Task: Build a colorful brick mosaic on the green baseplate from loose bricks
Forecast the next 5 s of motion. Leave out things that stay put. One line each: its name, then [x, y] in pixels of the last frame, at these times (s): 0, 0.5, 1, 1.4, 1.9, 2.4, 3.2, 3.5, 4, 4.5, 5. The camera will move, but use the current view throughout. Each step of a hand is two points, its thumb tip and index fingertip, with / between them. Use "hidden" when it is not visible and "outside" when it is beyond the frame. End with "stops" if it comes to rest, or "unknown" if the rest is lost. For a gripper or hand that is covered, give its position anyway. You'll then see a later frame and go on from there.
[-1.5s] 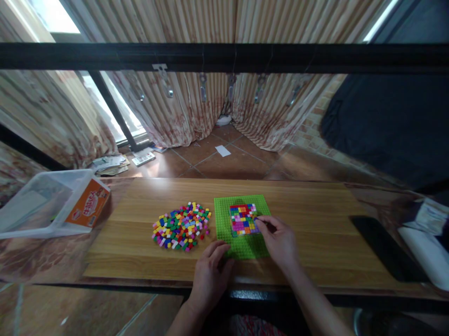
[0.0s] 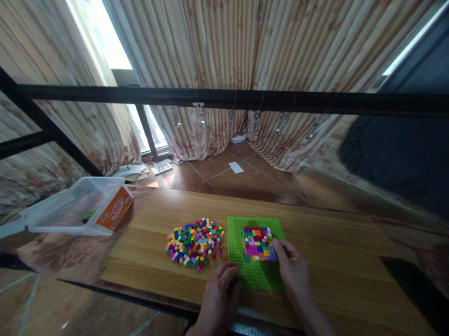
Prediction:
small pale brick: hidden hidden [207, 243] [228, 263] [268, 300] [286, 250] [271, 241] [270, 241] hidden hidden hidden
left hand: [236, 284]/[243, 274] [228, 278]/[235, 272] [216, 252]/[217, 250] [236, 272]/[239, 276] [272, 307]/[274, 296] [209, 282]/[211, 276] [151, 240]/[151, 234] [155, 237]/[155, 232] [158, 237]/[159, 231] [161, 237]/[164, 234] [160, 237]/[163, 234]
right hand: [275, 241]/[272, 245] [286, 260]/[280, 260] [291, 269]/[281, 266] [290, 273]/[280, 267] [278, 316]/[266, 309] [292, 255]/[286, 252] [275, 246]/[275, 242] [274, 246]/[274, 240] [290, 248]/[288, 243] [218, 263]/[214, 260] [222, 264]/[217, 265]

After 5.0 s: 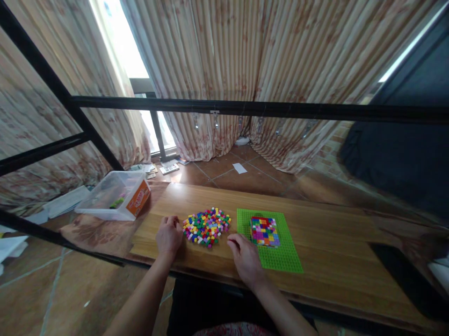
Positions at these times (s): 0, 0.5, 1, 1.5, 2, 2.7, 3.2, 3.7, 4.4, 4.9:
red brick: [228, 240] [280, 228] [273, 226] [276, 228] [276, 228] hidden hidden hidden hidden hidden
magenta brick: hidden [210, 246] [210, 246] [210, 246] [210, 246] [210, 246] [209, 246] [212, 245] [277, 231] [273, 230]
right hand: [231, 241]/[226, 243] [282, 231]/[279, 228] [277, 227]/[274, 229] [278, 227]/[275, 228] [278, 227]/[275, 228] [251, 243]/[247, 241] [212, 248]/[208, 249] [216, 246]/[213, 250] [281, 233]/[278, 230] [277, 233]/[274, 233]

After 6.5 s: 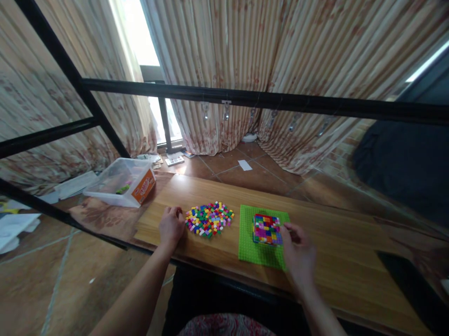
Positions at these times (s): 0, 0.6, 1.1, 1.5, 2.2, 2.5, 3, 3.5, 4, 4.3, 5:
dark green brick: hidden hidden hidden hidden [224, 224] [222, 224] [239, 231] [284, 236] [279, 226] stops
right hand: [278, 227]/[278, 227] [206, 238]/[209, 233] [217, 239]/[210, 237] [226, 240]/[218, 239] [226, 228]/[222, 227] [224, 225]/[221, 229] [243, 233]/[238, 227] [285, 234]/[282, 233] [283, 226]/[276, 226] [283, 229]/[276, 227] [278, 226]/[277, 225]

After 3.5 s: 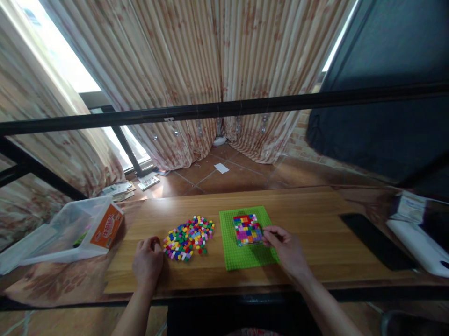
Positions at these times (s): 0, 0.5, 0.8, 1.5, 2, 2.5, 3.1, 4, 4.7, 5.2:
dark green brick: [263, 233] [258, 225] [258, 223] [257, 222] [258, 224] [255, 224] hidden hidden hidden hidden
green brick: hidden hidden hidden [207, 252] [207, 252] [207, 252] [207, 252] [205, 250] [245, 244] [240, 230]
right hand: [263, 232]/[261, 231] [261, 224]/[256, 225] [262, 226]/[256, 226] [256, 225]/[257, 224] [258, 225]/[257, 225] [254, 225]/[255, 223] [266, 227]/[265, 226] [206, 254]/[206, 253] [247, 246]/[244, 243] [243, 232]/[240, 230]

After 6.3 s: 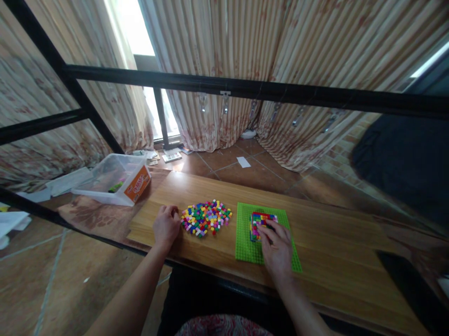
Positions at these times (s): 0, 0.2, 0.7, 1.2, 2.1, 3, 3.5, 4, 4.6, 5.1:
lavender brick: hidden hidden hidden [199, 236] hidden [234, 271] [258, 283] [284, 297] [260, 226] [260, 225]
left hand: [176, 211]/[178, 210] [176, 211]/[178, 210] [176, 212]/[178, 211] [176, 213]/[179, 212] [176, 213]/[179, 212] [239, 275]/[233, 274] unknown
right hand: [262, 231]/[257, 227] [261, 231]/[256, 227] [240, 240]/[235, 237] [200, 240]/[200, 236] [210, 232]/[205, 229] [236, 273]/[228, 271] unknown

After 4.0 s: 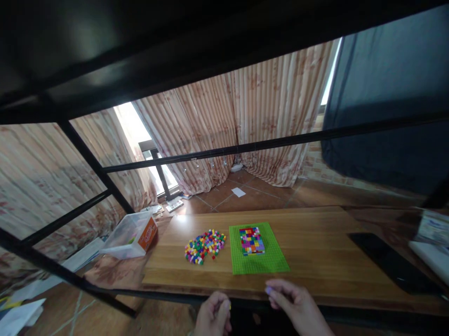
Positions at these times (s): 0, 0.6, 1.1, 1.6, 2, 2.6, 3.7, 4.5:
lavender brick: [269, 290] [248, 241] [248, 240] [250, 240] [250, 242] hidden hidden hidden
red brick: [213, 259] [213, 259] [213, 259] [213, 259] [213, 259] [215, 258] [252, 240] [252, 239]
left hand: [231, 300]/[230, 311] [214, 260]/[216, 264] [226, 256]/[228, 248] [245, 260]/[250, 242] [246, 263]/[249, 242] [210, 266]/[214, 260] [213, 267]/[216, 268] [214, 266]/[217, 267]
right hand: [269, 290]/[264, 291] [252, 242]/[250, 240] [250, 242]/[251, 240] [250, 240]/[251, 236] [251, 241]/[253, 237] [220, 259]/[215, 259] [255, 242]/[254, 243] [255, 243]/[252, 241]

